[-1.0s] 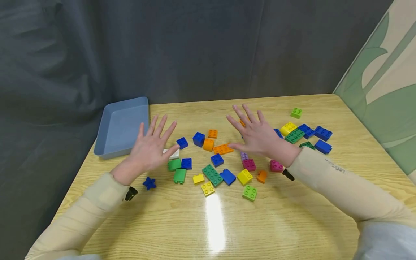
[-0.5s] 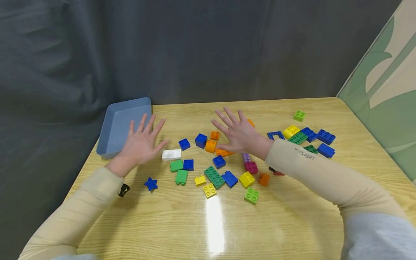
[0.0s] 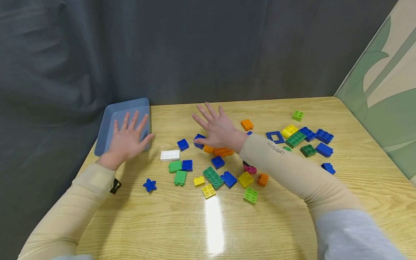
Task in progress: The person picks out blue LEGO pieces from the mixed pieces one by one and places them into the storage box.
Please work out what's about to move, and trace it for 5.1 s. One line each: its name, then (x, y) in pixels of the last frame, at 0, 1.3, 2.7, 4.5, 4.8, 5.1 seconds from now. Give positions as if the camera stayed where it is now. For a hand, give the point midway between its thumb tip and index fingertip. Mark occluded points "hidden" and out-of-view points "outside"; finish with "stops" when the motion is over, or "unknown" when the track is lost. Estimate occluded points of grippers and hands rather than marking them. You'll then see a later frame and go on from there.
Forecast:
blue-gray storage tray: (124, 128) (124, 128) hidden (149, 131) (153, 131) (160, 131)

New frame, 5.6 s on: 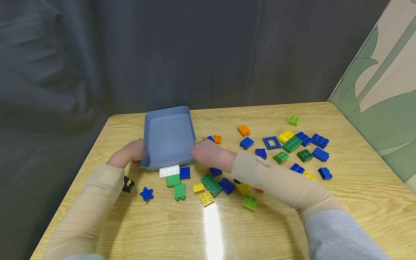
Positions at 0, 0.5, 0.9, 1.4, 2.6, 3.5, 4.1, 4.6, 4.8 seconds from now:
blue-gray storage tray: (169, 138) (177, 138) (182, 138) (186, 140) (192, 142) stops
tall blue square brick: (210, 139) (216, 140) (221, 140) (224, 140) (232, 140) (232, 140) (231, 140) (231, 140) (231, 136)
small blue square brick: hidden (208, 143) (212, 143) (217, 142) (223, 142) stops
left hand: (148, 154) (157, 149) (160, 150) (165, 148) (172, 143) (175, 146) stops
right hand: (201, 157) (208, 159) (213, 161) (217, 165) (225, 168) (226, 136) (233, 140) (233, 140) (234, 137)

